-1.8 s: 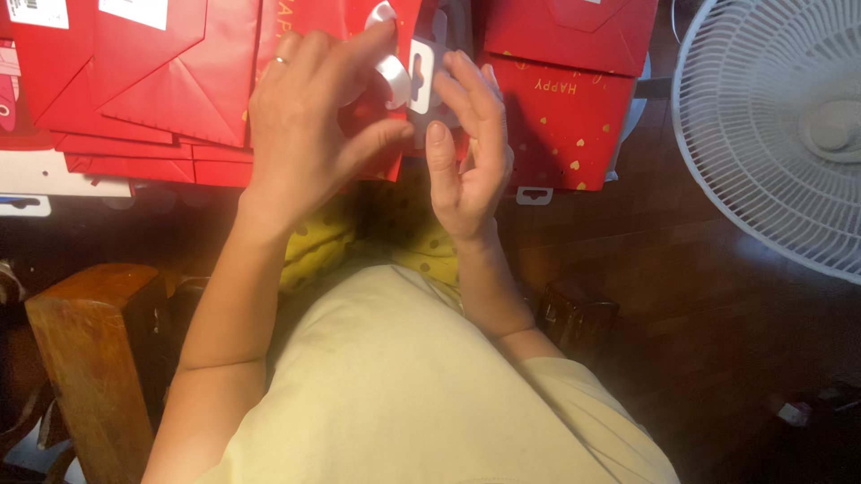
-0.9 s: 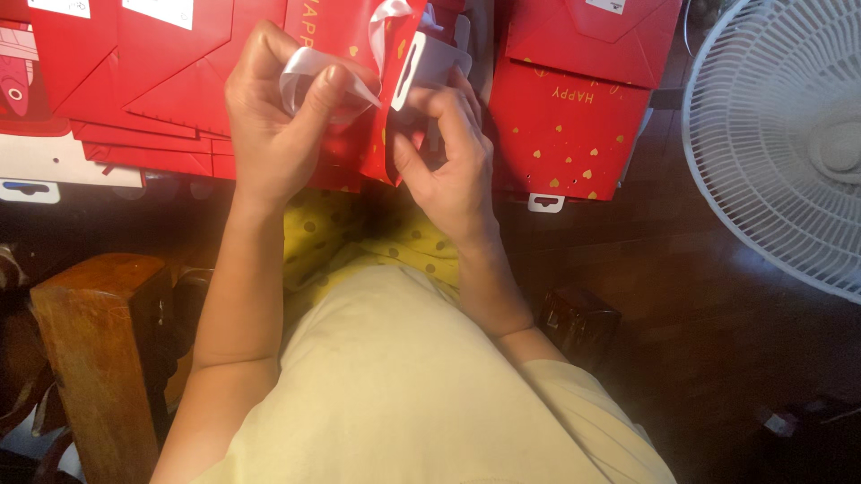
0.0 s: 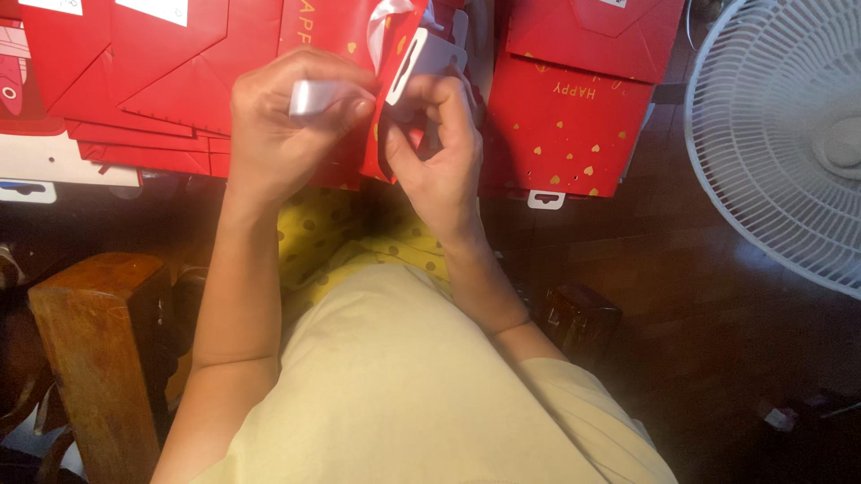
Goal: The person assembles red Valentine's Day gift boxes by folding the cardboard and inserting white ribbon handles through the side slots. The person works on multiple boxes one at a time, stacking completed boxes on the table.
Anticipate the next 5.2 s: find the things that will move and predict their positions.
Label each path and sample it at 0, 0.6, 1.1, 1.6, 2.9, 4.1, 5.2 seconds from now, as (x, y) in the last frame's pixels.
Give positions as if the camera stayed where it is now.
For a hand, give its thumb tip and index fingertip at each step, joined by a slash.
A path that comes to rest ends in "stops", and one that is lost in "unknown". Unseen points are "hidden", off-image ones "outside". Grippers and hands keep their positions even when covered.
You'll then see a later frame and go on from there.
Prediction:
red gift bag with gold hearts: (266, 70) (264, 71) (285, 68) (272, 70) (276, 64) (282, 69) (294, 65)
white satin ribbon: (312, 97) (307, 114) (287, 95) (381, 33) (383, 67) (361, 78) (317, 56)
left hand: (369, 99)/(357, 85) (362, 104)/(342, 105) (333, 88)/(317, 70) (420, 12)/outside outside outside (300, 72)/(295, 58)
right hand: (386, 123)/(405, 92) (398, 119)/(410, 116) (415, 117)/(428, 82) (413, 121)/(421, 86) (415, 19)/(416, 1) (484, 15)/outside (445, 69)/(444, 63)

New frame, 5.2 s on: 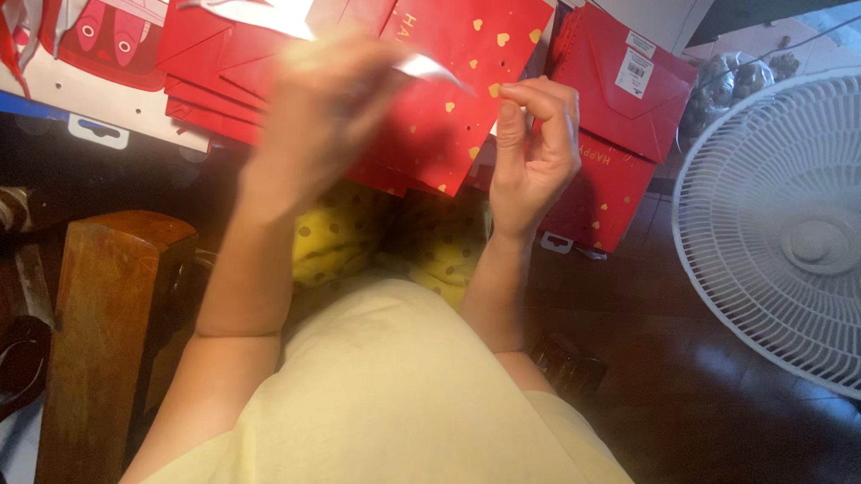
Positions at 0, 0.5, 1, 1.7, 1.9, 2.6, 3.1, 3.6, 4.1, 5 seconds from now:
red gift bag with gold hearts: (383, 70) (380, 61) (382, 66) (371, 74) (380, 67) (376, 67) (375, 65) (375, 70) (382, 68) (361, 68)
white satin ribbon: (410, 65) (260, 41) (83, 14) (83, 14) (83, 14) hidden hidden hidden hidden hidden
white satin ribbon: hidden hidden hidden hidden hidden (483, 105) (494, 101) (480, 77) (492, 92) (428, 69)
right hand: (505, 98)/(504, 94) (491, 98)/(484, 92) (512, 107)/(516, 87) (489, 132)/(469, 103) (505, 117)/(492, 91) (532, 120)/(552, 86) (491, 118)/(504, 79) (494, 110)/(521, 77) (532, 124)/(547, 91) (477, 86)/(493, 68)

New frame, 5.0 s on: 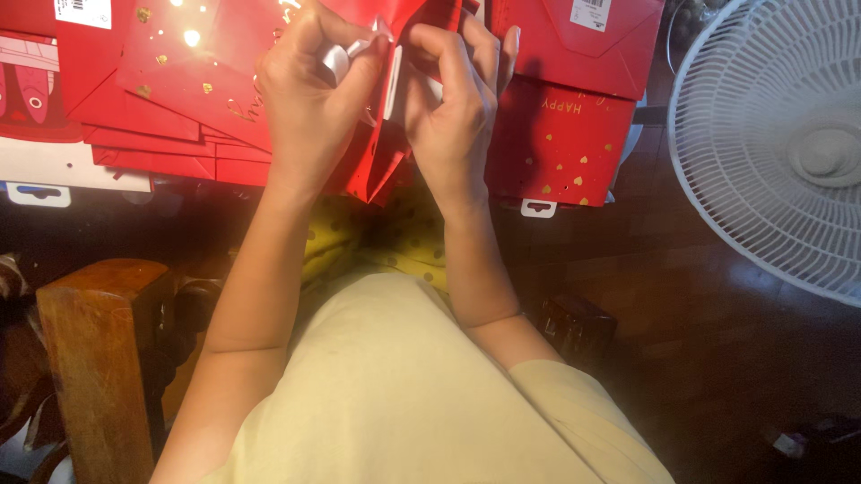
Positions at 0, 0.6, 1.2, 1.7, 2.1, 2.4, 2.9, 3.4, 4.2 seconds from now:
white satin ribbon: (343, 58) (342, 56) (349, 71) (327, 30) (359, 37) (350, 22) (321, 42) (304, 43) (275, 27)
left hand: (369, 41)/(358, 47) (376, 40)/(363, 42) (380, 47)/(353, 63) (350, 36)/(300, 8) (369, 137)/(376, 94) (371, 102)/(356, 102) (352, 80)/(340, 83) (366, 94)/(367, 79) (346, 78)/(335, 77)
right hand: (404, 63)/(413, 40) (408, 61)/(418, 44) (412, 58)/(416, 53) (423, 74)/(437, 54) (444, 87)/(432, 53) (415, 130)/(411, 96) (408, 108)/(408, 106) (400, 115)/(400, 87) (445, 99)/(453, 78)

